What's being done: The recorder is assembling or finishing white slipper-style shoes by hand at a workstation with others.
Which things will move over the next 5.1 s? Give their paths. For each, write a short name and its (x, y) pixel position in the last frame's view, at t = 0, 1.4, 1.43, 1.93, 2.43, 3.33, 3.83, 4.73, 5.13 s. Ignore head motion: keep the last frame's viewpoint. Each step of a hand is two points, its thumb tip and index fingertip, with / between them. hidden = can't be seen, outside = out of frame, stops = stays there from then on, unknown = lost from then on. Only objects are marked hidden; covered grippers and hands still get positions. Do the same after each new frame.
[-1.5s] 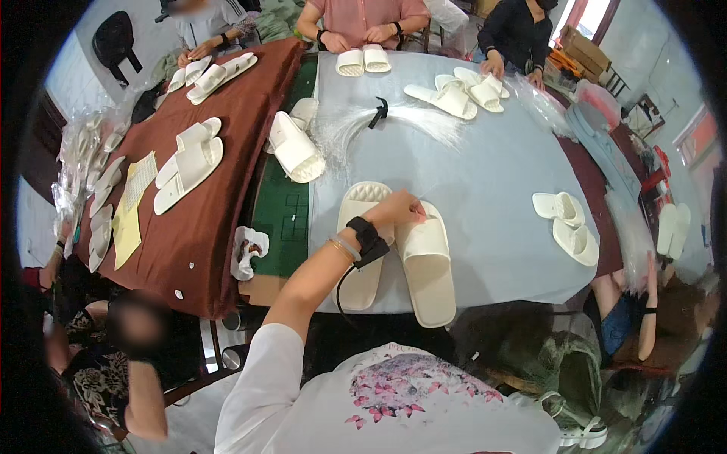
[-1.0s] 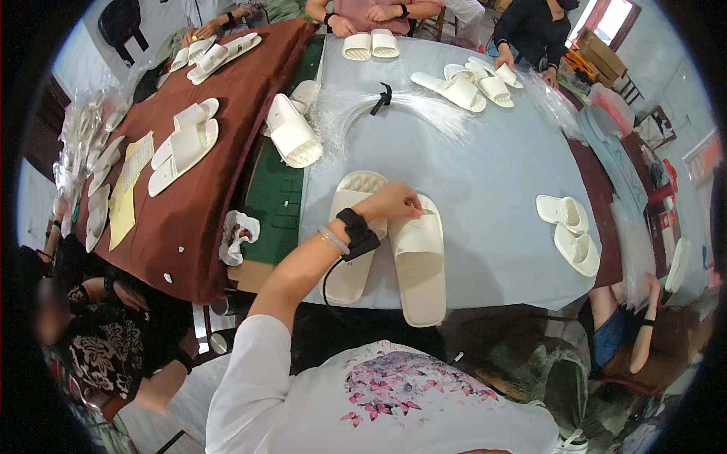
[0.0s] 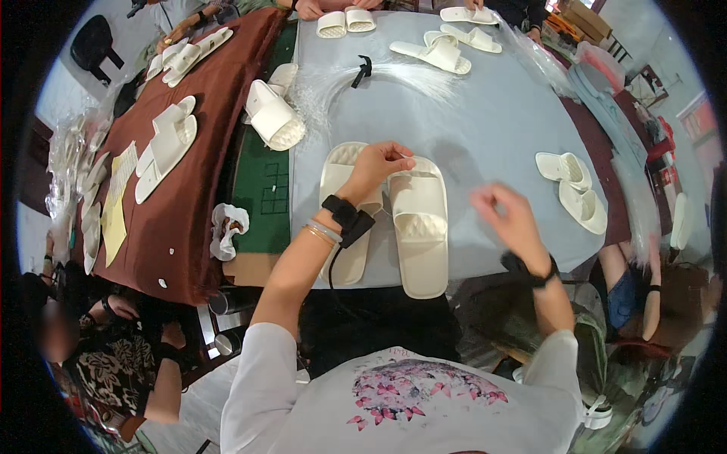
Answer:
thin clear plastic tie: (407, 163) (406, 145) (406, 144) (405, 148) (399, 147) stops
left hand: (413, 164)/(411, 159) (397, 151)/(399, 146) (397, 150)/(400, 146) (394, 151)/(399, 153) (392, 151)/(397, 150) (392, 154)/(396, 157) (392, 151)/(395, 155) stops
right hand: (473, 209)/(472, 202) (420, 134)/(414, 134) (421, 133)/(414, 134) (419, 137)/(410, 140) (415, 141)/(407, 138) (408, 150)/(403, 146) stops

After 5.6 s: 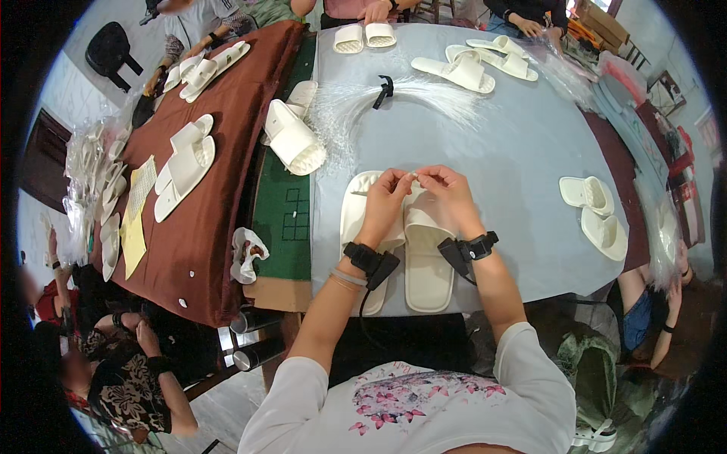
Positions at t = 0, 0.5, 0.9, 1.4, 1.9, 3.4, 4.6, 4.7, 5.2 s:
white slipper: (186, 138) (186, 138) (186, 138) (186, 138) (186, 138) (186, 138) (186, 138) (181, 151) (374, 185)
white slipper: (186, 176) (186, 176) (186, 176) (186, 176) (186, 176) (186, 176) (199, 171) (214, 162) (421, 237)
left hand: (409, 177)/(412, 180) (408, 176)/(410, 179) (409, 176)/(411, 179) (407, 176)/(410, 179) (408, 177)/(411, 179) (413, 179)/(415, 183) (199, 149)/(195, 157) (206, 143)/(208, 146) (426, 240)/(430, 223)
right hand: (423, 177)/(419, 173) (424, 176)/(420, 173) (423, 175)/(420, 172) (423, 177)/(420, 172) (423, 177)/(419, 172) (423, 179)/(420, 178) (523, 181)/(524, 172) (513, 179)/(510, 172) (497, 180)/(480, 182)

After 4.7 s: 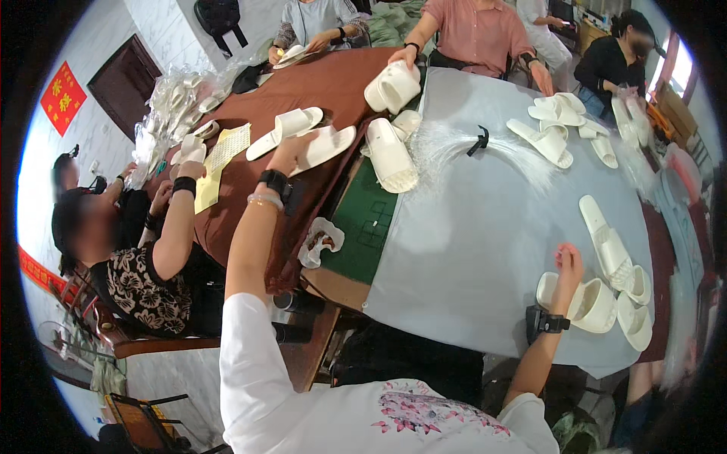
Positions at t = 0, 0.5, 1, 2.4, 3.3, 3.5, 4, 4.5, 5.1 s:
white slipper: (286, 129) (461, 219) (489, 239) (481, 265) (454, 260) stops
white slipper: (316, 151) (485, 273) (490, 288) (515, 296) (490, 291) stops
small brown snack piece: hidden hidden hidden hidden hidden hidden (325, 223) (332, 411) hidden
left hand: (314, 132)/(313, 135) (489, 277)/(495, 265) (450, 269)/(451, 238) (493, 334)/(492, 299) (317, 236)/(317, 240) (323, 231)/(321, 236) (329, 223)/(320, 221) (317, 410)/(337, 407) (361, 389)/(378, 386)
right hand: (569, 250)/(568, 243) (556, 247)/(541, 246) (539, 264)/(539, 243) (529, 294)/(544, 279) (542, 403)/(550, 387) (569, 399)/(574, 387) (569, 375)/(573, 371) (452, 202)/(454, 199) (445, 194)/(450, 194)

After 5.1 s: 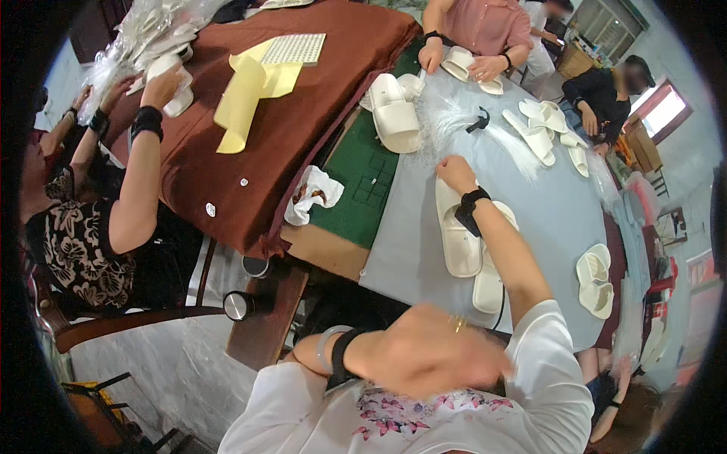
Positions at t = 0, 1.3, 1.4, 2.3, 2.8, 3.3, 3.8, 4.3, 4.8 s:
white slipper: (458, 224) (458, 224) (458, 224) (458, 224) (458, 224) (458, 224) (457, 235) (451, 233) (462, 243)
thin clear plastic tie: (437, 162) (487, 234) (495, 245) (497, 327) (441, 360) (553, 295) (498, 191) (462, 191) (490, 209)
left hand: (485, 377)/(495, 367) (447, 303)/(469, 297) (445, 301)/(466, 295) (460, 303)/(467, 277) (397, 222)/(406, 223) (441, 272)/(441, 264) (453, 227)/(459, 228) (457, 228)/(462, 225) (485, 208)/(486, 203)
right hand: (440, 164)/(442, 165) (492, 234)/(484, 236) (496, 249)/(489, 250) (502, 328)/(497, 326) (444, 365)/(442, 361) (560, 306)/(556, 295) (507, 196)/(498, 194) (468, 191)/(463, 196) (526, 214)/(514, 206)

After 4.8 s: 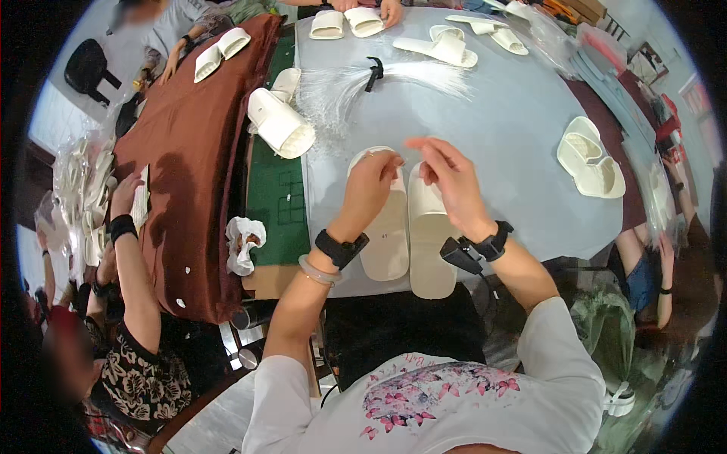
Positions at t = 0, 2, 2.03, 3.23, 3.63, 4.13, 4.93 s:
thin clear plastic tie: (401, 160) (441, 184) (443, 184) (392, 162) (407, 158) (405, 158) (414, 154)
left hand: (393, 163)/(394, 156) (441, 194)/(439, 190) (442, 194)/(440, 190) (354, 148)/(368, 140) (381, 150)/(396, 168) (396, 149)/(397, 175) (402, 157)/(405, 156)
right hand: (432, 148)/(417, 146) (448, 224)/(438, 208) (448, 223)/(439, 207) (461, 140)/(451, 134) (430, 149)/(421, 141) (417, 161)/(411, 156) (432, 147)/(419, 151)

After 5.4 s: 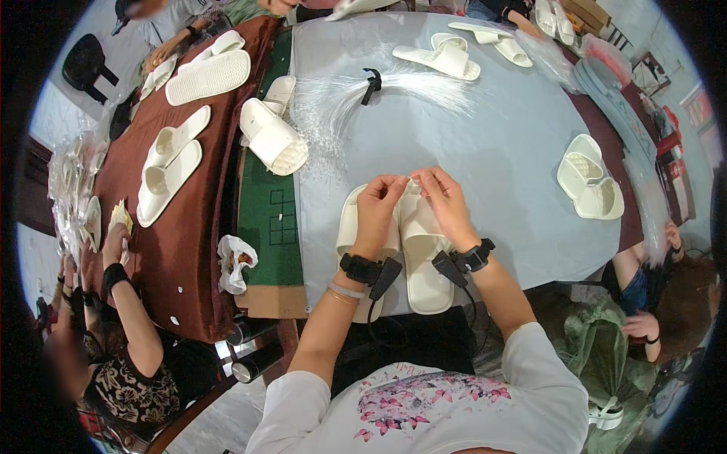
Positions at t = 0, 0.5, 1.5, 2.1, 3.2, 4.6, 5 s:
thin clear plastic tie: (409, 177) (408, 176) (409, 177) (409, 181) (417, 177) (375, 169) hidden
left hand: (401, 180)/(404, 182) (402, 180)/(404, 181) (402, 180)/(404, 181) (405, 184)/(406, 188) (410, 178)/(412, 182) (369, 171)/(374, 174) (408, 186)/(404, 174)
right hand: (425, 174)/(413, 180) (424, 172)/(412, 178) (418, 176)/(413, 174) (417, 180)/(413, 181) (426, 175)/(423, 174) (427, 208)/(432, 197) (397, 276)/(389, 242)

